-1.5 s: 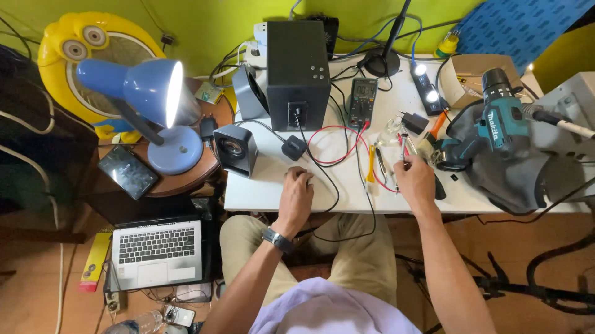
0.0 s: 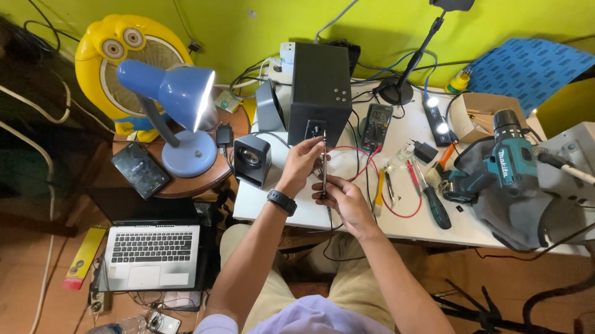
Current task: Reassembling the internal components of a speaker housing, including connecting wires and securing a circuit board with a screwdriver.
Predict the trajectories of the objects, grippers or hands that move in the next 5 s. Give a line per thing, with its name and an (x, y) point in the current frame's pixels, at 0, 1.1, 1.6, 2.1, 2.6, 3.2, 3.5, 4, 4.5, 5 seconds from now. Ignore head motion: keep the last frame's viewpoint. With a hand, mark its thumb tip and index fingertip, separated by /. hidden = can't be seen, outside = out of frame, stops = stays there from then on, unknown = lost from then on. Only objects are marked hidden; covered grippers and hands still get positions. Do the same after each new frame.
thin silver precision screwdriver: (324, 169) (343, 174) (323, 172) (321, 173) (321, 172) (327, 166) (333, 158) (326, 163) (326, 161) (328, 158)
left hand: (324, 143)/(322, 136) (319, 131)/(316, 139) (324, 144)/(323, 138) (322, 144)/(322, 137) (324, 142)/(323, 138) (332, 137)/(331, 135) (324, 112)/(319, 88) (314, 119)/(321, 93) stops
right hand: (327, 184)/(320, 176) (342, 191)/(337, 183) (324, 185)/(319, 177) (323, 186)/(317, 178) (323, 183)/(314, 175) (331, 173)/(321, 169) (336, 157)/(323, 157) (327, 160)/(319, 162) (325, 158)/(319, 160) (322, 155)/(321, 159)

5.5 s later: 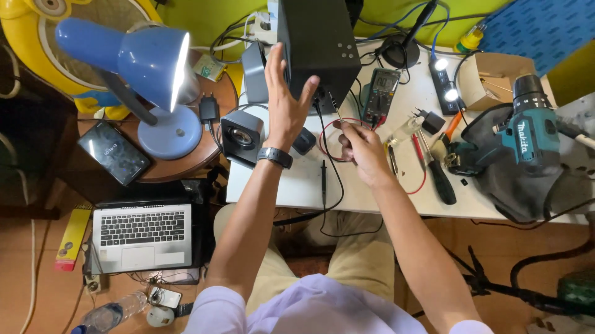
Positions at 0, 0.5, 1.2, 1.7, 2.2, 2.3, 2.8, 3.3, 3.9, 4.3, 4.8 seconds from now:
thin silver precision screwdriver: (341, 125) (339, 125) (423, 152) (463, 138) (450, 91) (455, 78) (461, 66) (431, 69) (333, 170) stops
yellow screwdriver bit holder: (470, 39) (470, 39) (470, 39) (470, 39) (480, 37) (469, 41) (468, 43) (466, 42) (367, 151) (359, 161) (364, 166)
left hand: (314, 77)/(278, 46) (309, 97)/(281, 81) (440, 129)/(450, 104) (473, 125)/(481, 101) (460, 66)/(464, 51) (464, 55)/(468, 42) (473, 37)/(468, 31) (441, 43)/(449, 37) (339, 141)/(348, 143) (348, 157)/(349, 152) (353, 166)/(352, 160)
right hand: (344, 126)/(341, 135) (342, 125)/(331, 118) (421, 152)/(421, 139) (489, 127)/(488, 119) (481, 42)/(488, 35) (471, 44)/(480, 38) (485, 34)/(482, 32) (478, 37)/(483, 36) (374, 155)/(378, 151) (362, 168)/(366, 163) (367, 174)/(372, 163)

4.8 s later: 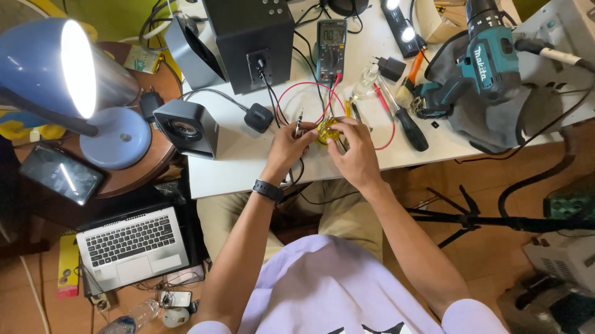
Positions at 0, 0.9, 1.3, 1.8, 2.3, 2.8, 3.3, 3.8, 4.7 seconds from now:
thin silver precision screwdriver: (296, 144) (298, 147) (296, 141) (306, 125) (305, 125) (295, 128) (302, 125) (306, 126) (297, 134)
left hand: (315, 134)/(314, 127) (321, 131)/(319, 125) (299, 107)/(317, 111) (305, 100)/(324, 110) (316, 100)/(326, 116) (322, 104)/(323, 99) (328, 114)/(325, 112) (330, 119)/(326, 115) (321, 135)/(312, 116)
right hand: (330, 140)/(332, 127) (331, 120)/(329, 115) (341, 98)/(343, 94) (326, 91)/(325, 80) (329, 83)/(325, 82) (324, 95)/(321, 93) (323, 90)/(327, 82) (319, 92)/(322, 85) (332, 112)/(335, 102)

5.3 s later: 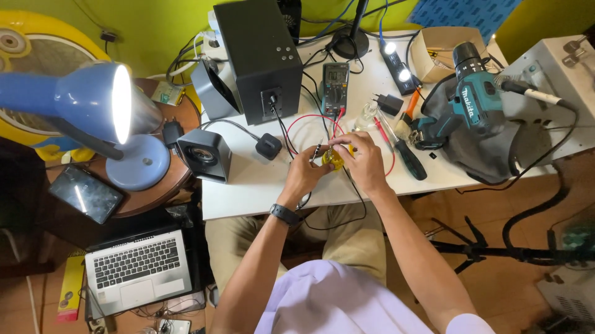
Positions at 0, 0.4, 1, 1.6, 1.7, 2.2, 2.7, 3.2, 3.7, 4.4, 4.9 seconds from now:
thin silver precision screwdriver: (311, 165) (313, 163) (329, 121) (356, 88) (357, 88) (333, 112) (290, 136) (292, 135) stops
yellow screwdriver bit holder: (333, 158) (337, 155) (373, 98) (380, 70) (380, 69) (373, 71) stops
left hand: (333, 166)/(329, 148) (334, 166)/(329, 148) (356, 113)/(347, 101) (357, 61)/(372, 60) (355, 62)/(369, 59) (337, 84)/(340, 79) (287, 117)/(282, 107) (288, 114)/(282, 105) (288, 112)/(281, 103) (285, 109)/(280, 103) (271, 102)/(281, 111)
right hand: (333, 146)/(333, 140) (338, 165)/(340, 136) (371, 107)/(386, 74) (377, 70)/(390, 53) (378, 69)/(389, 51) (339, 109)/(340, 91) (296, 148)/(289, 143) (297, 144)/(290, 139) stops

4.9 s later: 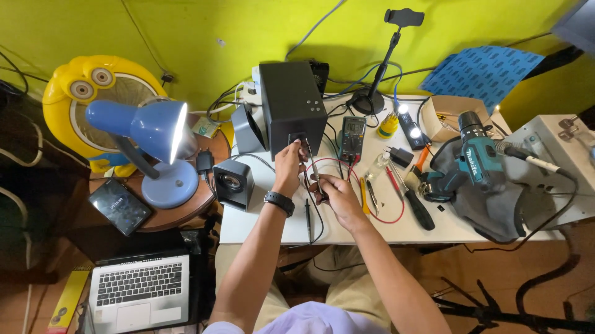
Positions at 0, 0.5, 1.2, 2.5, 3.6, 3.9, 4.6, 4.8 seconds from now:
left hand: (297, 142)/(305, 151) (297, 142)/(306, 150) (299, 120)/(289, 100) (288, 103)/(259, 85) (284, 104)/(259, 88) (283, 104)/(259, 88) (283, 105)/(258, 88) (281, 125)/(261, 118)
right hand: (319, 180)/(312, 176) (319, 179)/(312, 176) (318, 166)/(307, 164) (311, 160)/(303, 154) (307, 162)/(305, 153) (309, 165)/(309, 152) (310, 165)/(300, 165) (316, 181)/(306, 177)

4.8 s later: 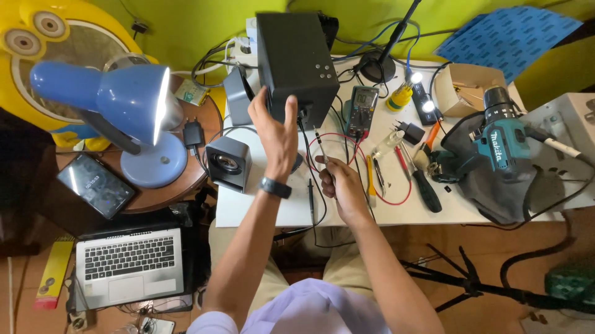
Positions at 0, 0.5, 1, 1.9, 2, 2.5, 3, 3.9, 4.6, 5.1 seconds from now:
thin silver precision screwdriver: (324, 158) (346, 178) (410, 185) stops
large dark green-handled screwdriver: (424, 187) (424, 187) (424, 187) (404, 204) (370, 202) (331, 187) (332, 187) (314, 187) stops
left hand: (290, 98)/(265, 87) (337, 148)/(341, 145) (401, 175)/(403, 154) (322, 135)/(323, 131) (323, 137)/(325, 127) (318, 136)/(313, 119) (319, 135)/(313, 119) (301, 135)/(292, 115) (301, 133)/(292, 115) (287, 57)/(259, 52)
right hand: (328, 164)/(316, 159) (347, 184)/(340, 173) (407, 195)/(411, 187) (398, 213)/(400, 206) (370, 208)/(364, 205) (335, 187)/(324, 181) (336, 187)/(325, 180) (318, 189)/(306, 184) (321, 183)/(306, 193) (318, 178)/(301, 175)

